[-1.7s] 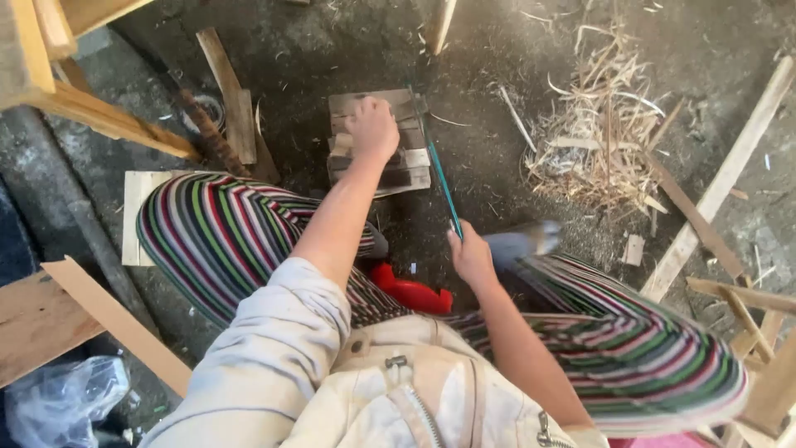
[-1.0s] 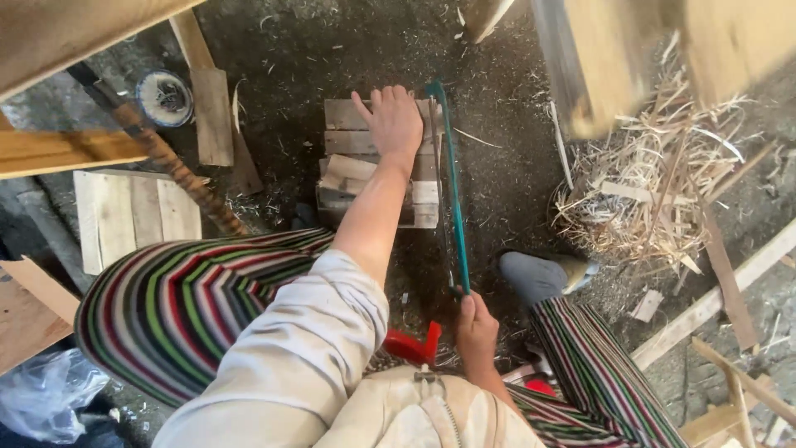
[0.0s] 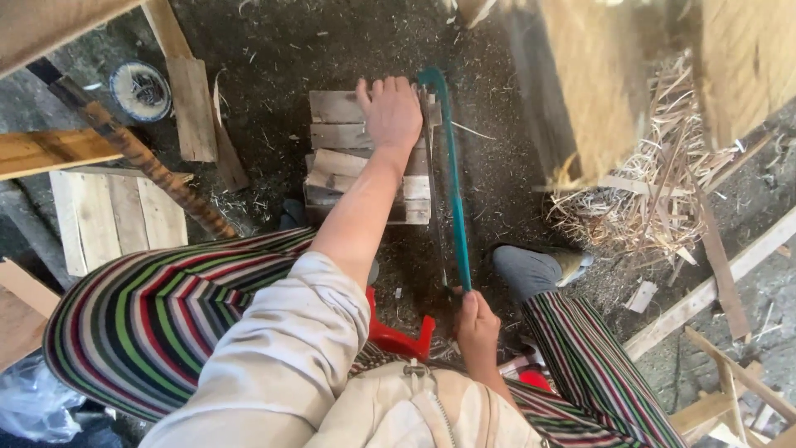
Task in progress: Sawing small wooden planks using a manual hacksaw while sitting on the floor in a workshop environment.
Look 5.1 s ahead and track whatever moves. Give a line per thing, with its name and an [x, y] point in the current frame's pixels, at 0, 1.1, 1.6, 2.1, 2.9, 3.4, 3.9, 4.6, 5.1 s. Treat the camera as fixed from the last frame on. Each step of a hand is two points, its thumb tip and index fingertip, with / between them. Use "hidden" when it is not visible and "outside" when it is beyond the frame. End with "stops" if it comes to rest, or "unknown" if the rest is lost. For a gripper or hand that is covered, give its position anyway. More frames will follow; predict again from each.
teal hacksaw: [453, 187] [456, 115] [452, 144] [464, 219] [457, 196] [457, 171] [462, 190] [463, 179] [462, 165]
small thin wooden plank: [425, 107] [423, 114] [424, 118] [421, 118] [420, 121] [420, 124] [419, 124] [413, 121] [408, 119]
left hand: [411, 87]/[404, 89] [410, 88]/[398, 96] [405, 90]/[395, 93] [399, 89]/[392, 92] [398, 91]/[393, 96] [399, 93]/[394, 96] [399, 89]/[392, 97] [394, 106]/[393, 99] [392, 93]/[389, 89]
right hand: [470, 297]/[455, 293] [466, 180]/[452, 187] [468, 247]/[459, 255] [476, 293]/[469, 289] [474, 293]/[465, 290] [458, 215]/[457, 217] [485, 284]/[477, 292] [469, 181]/[458, 191] [477, 274]/[468, 269]

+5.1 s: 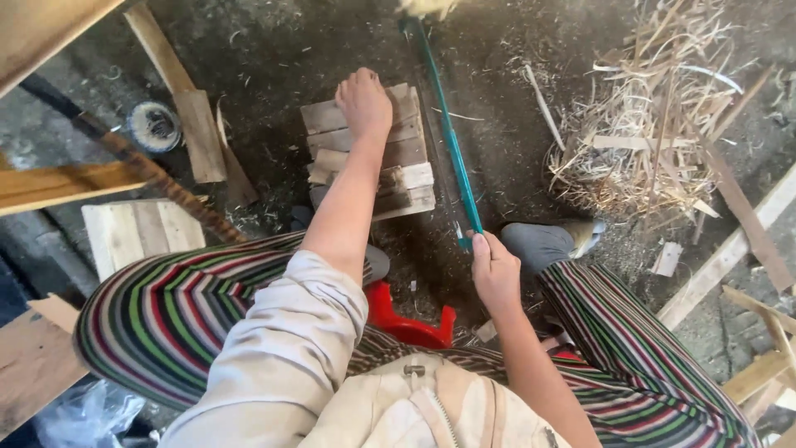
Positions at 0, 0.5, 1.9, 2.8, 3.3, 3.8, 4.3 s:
teal hacksaw: [450, 137] [452, 146] [434, 142] [421, 80] [447, 168] [437, 94] [423, 81]
left hand: [377, 82]/[374, 79] [381, 105]/[375, 104] [377, 74]/[377, 85] [379, 79]/[376, 87] [381, 78]/[380, 87] [378, 81]/[380, 89] [387, 88]/[378, 88]
right hand: [480, 241]/[471, 238] [482, 247]/[470, 248] [464, 253]/[461, 244] [440, 167]/[437, 170] [476, 280]/[470, 269] [444, 165]/[434, 175] [440, 159]/[438, 169]

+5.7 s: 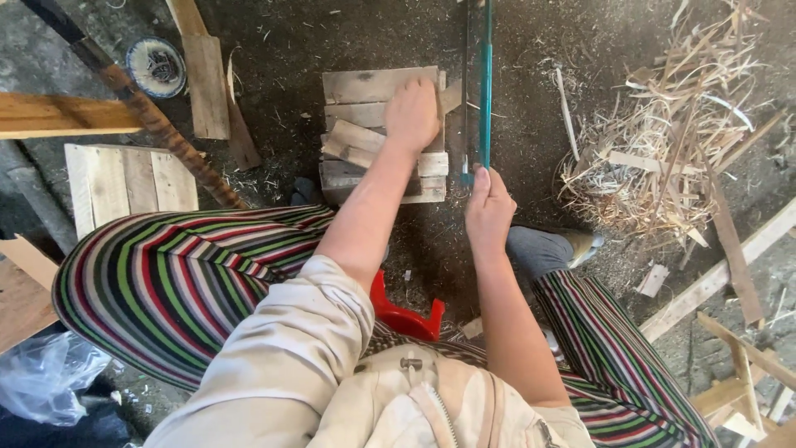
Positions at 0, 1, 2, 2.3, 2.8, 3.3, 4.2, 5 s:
teal hacksaw: [485, 87] [478, 132] [489, 157] [474, 59] [485, 140] [475, 76] [480, 106] [481, 101]
small thin wooden plank: [440, 101] [447, 88] stops
left hand: [426, 114]/[422, 92] [424, 53]/[415, 61] stops
right hand: [482, 174]/[474, 169] [492, 251]/[487, 243] [503, 273]/[494, 265] [481, 142]/[476, 148] [496, 260]/[485, 253] [480, 174]/[476, 178] [489, 226]/[484, 221] [486, 216]/[480, 217]

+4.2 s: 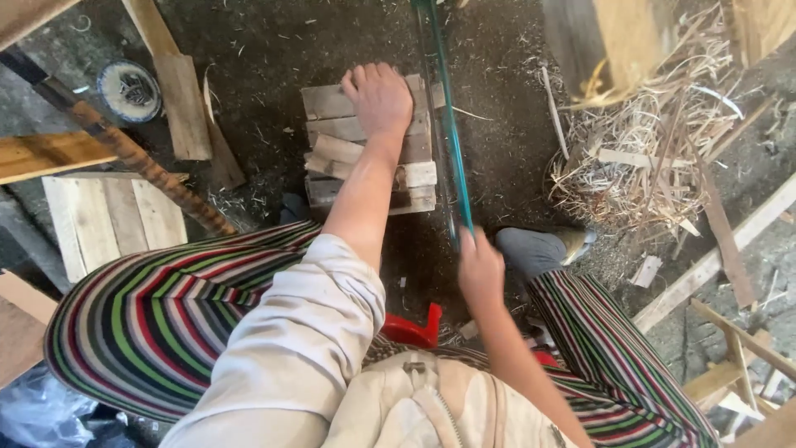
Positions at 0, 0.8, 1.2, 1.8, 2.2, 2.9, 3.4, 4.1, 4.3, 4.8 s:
teal hacksaw: [450, 122] [451, 117] [448, 98] [459, 93] [440, 88] [441, 89] [445, 140] [439, 122] [441, 165] [432, 139]
right hand: [466, 241]/[462, 234] [463, 231]/[457, 231] [456, 193]/[454, 192] [456, 166]/[440, 170] [445, 164]/[443, 159] [447, 159]/[440, 159] [461, 257]/[454, 251] [451, 223]/[451, 213] [460, 285]/[461, 273] [444, 214]/[449, 207]

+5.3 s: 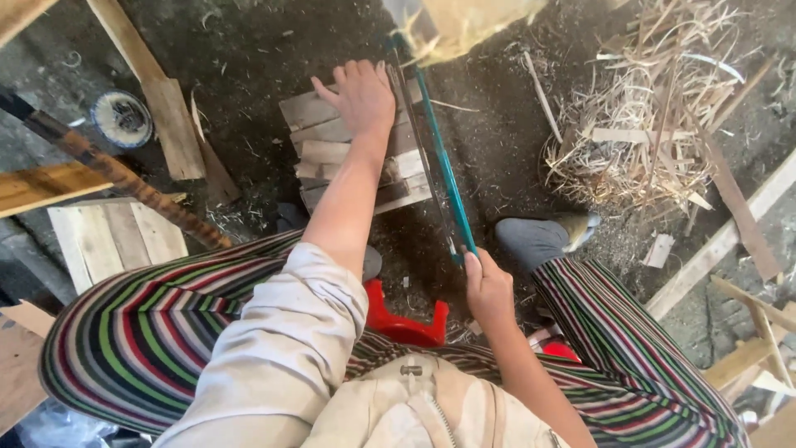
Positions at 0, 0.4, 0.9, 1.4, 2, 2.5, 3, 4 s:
teal hacksaw: [440, 149] [426, 114] [432, 137] [446, 151] [400, 83] [418, 78] [413, 79] [412, 97]
right hand: [471, 260]/[464, 252] [453, 223]/[456, 218] [466, 256]/[465, 247] [485, 272]/[481, 263] [415, 138]/[426, 149] [428, 149]/[429, 152] [435, 160]/[435, 155] [438, 177]/[445, 174]

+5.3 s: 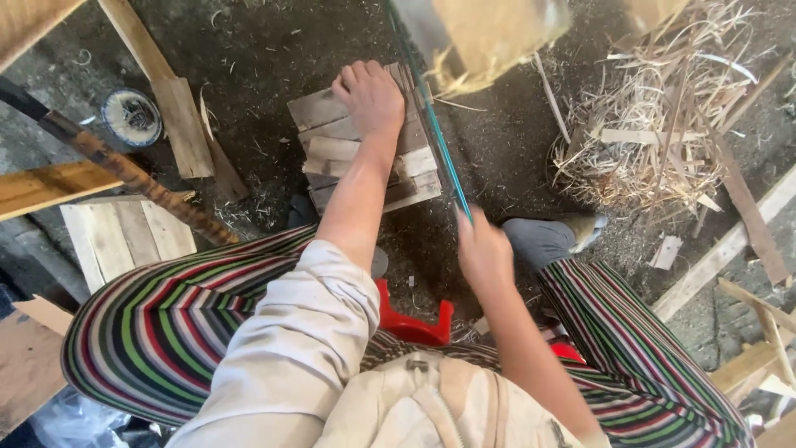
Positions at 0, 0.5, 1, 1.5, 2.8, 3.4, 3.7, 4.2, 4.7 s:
teal hacksaw: [435, 124] [448, 172] [436, 134] [444, 143] [439, 124] [440, 127] [441, 129] [446, 135] [444, 148]
small thin wooden plank: [410, 98] [411, 97] hidden hidden [412, 111] [420, 128] stops
left hand: [379, 74]/[377, 75] [380, 76]/[378, 70] [382, 78]/[373, 70] [385, 71]/[379, 74] [389, 84]/[378, 77] [395, 80]/[377, 68] [389, 84]/[374, 64] [381, 91]/[370, 71] [385, 93]/[373, 64]
right hand: [459, 220]/[464, 213] [482, 278]/[485, 265] [439, 155]/[446, 160] [453, 195]/[457, 192] [463, 218]/[460, 207] [461, 228]/[459, 221] [464, 227]/[461, 222] [468, 226]/[465, 222] [468, 257]/[466, 248]

